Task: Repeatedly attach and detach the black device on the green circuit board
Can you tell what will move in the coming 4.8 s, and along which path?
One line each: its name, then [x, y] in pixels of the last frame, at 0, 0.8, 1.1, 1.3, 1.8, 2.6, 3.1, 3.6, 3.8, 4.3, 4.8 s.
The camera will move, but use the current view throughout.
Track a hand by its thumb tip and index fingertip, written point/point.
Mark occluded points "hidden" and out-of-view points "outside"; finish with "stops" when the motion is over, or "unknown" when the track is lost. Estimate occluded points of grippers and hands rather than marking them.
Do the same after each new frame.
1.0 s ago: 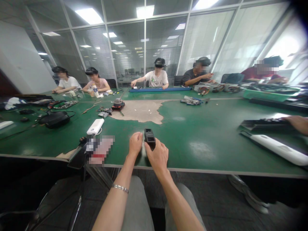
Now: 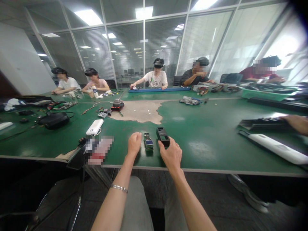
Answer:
black device casing: [163, 137] [163, 141] [163, 141] [163, 141] [157, 136] [147, 141] [149, 142] [149, 142] [148, 142] [148, 140] [151, 134]
right hand: [161, 142]/[167, 138] [161, 146]/[168, 142] [161, 146]/[172, 140] [161, 146]/[171, 141] [156, 141]/[162, 138] [146, 146]/[152, 144] [147, 147]/[151, 143] [147, 147]/[152, 144] [146, 147]/[151, 144] [146, 145]/[151, 142] [150, 141]/[156, 135]

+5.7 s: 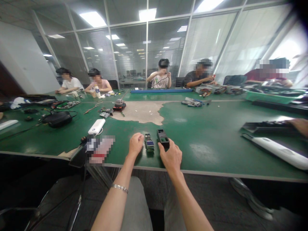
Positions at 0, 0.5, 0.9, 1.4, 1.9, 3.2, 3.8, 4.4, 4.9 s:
black device casing: [163, 139] [163, 141] [163, 141] [162, 139] [150, 137] [149, 143] [149, 141] [155, 136] [163, 139]
right hand: [161, 144]/[167, 139] [160, 147]/[171, 141] [160, 146]/[172, 140] [160, 143]/[166, 140] [149, 141]/[155, 138] [146, 148]/[153, 142] [147, 146]/[151, 143] [153, 142]/[159, 137] [161, 145]/[166, 140]

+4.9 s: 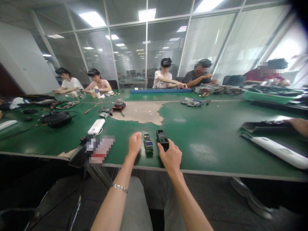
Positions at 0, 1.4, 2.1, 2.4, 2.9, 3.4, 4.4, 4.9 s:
black device casing: [163, 139] [161, 141] [148, 137] [148, 140] [148, 142] [148, 142] [148, 139] [155, 135]
right hand: [161, 144]/[166, 140] [160, 145]/[165, 142] [147, 142]/[152, 140] [147, 144]/[151, 143] [147, 148]/[153, 141] [147, 147]/[153, 142] [147, 144]/[151, 141] [153, 141]/[158, 137]

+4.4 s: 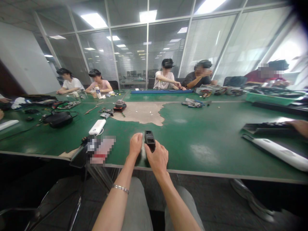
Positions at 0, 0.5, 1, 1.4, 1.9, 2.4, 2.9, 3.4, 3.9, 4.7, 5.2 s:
black device casing: [150, 140] [156, 136] [165, 139] [164, 142] stops
right hand: [148, 145]/[152, 142] [154, 142]/[159, 138] [163, 144]/[169, 140] [162, 147]/[171, 142] [161, 147]/[175, 140] [162, 147]/[174, 141] [162, 147]/[175, 141] [162, 147]/[173, 141] [163, 147]/[169, 143] stops

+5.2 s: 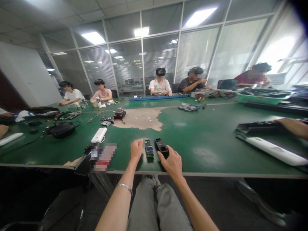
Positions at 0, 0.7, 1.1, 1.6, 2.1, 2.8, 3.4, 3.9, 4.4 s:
black device casing: [161, 148] [162, 145] [149, 142] [147, 144] [148, 147] [148, 147] [148, 142] [160, 141] [163, 146]
left hand: [142, 140]/[144, 142] [140, 139]/[143, 142] [138, 139]/[141, 140] [139, 139]/[142, 138] stops
right hand: [161, 152]/[167, 146] [161, 148]/[165, 145] [148, 144]/[154, 142] [146, 147]/[150, 145] [145, 152]/[153, 144] [146, 152]/[153, 146] [146, 147]/[152, 142] [160, 146]/[165, 142] [161, 150]/[167, 146]

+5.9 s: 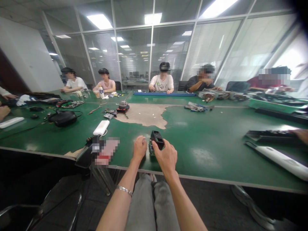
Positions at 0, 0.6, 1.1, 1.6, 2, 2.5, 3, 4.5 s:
black device casing: [157, 139] [155, 142] [154, 143] [155, 146] [155, 145] [157, 139] [167, 140] [168, 146]
left hand: [145, 141]/[147, 138] [146, 140]/[147, 138] [146, 140]/[147, 137] [148, 140]/[149, 141] [148, 140]/[149, 142] [148, 140]/[149, 144] stops
right hand: [156, 142]/[161, 141] [153, 146]/[158, 144] [152, 148]/[158, 144] [153, 153]/[159, 146] [153, 150]/[158, 146] [155, 144]/[160, 140] [166, 144]/[172, 140] [167, 152]/[173, 147]

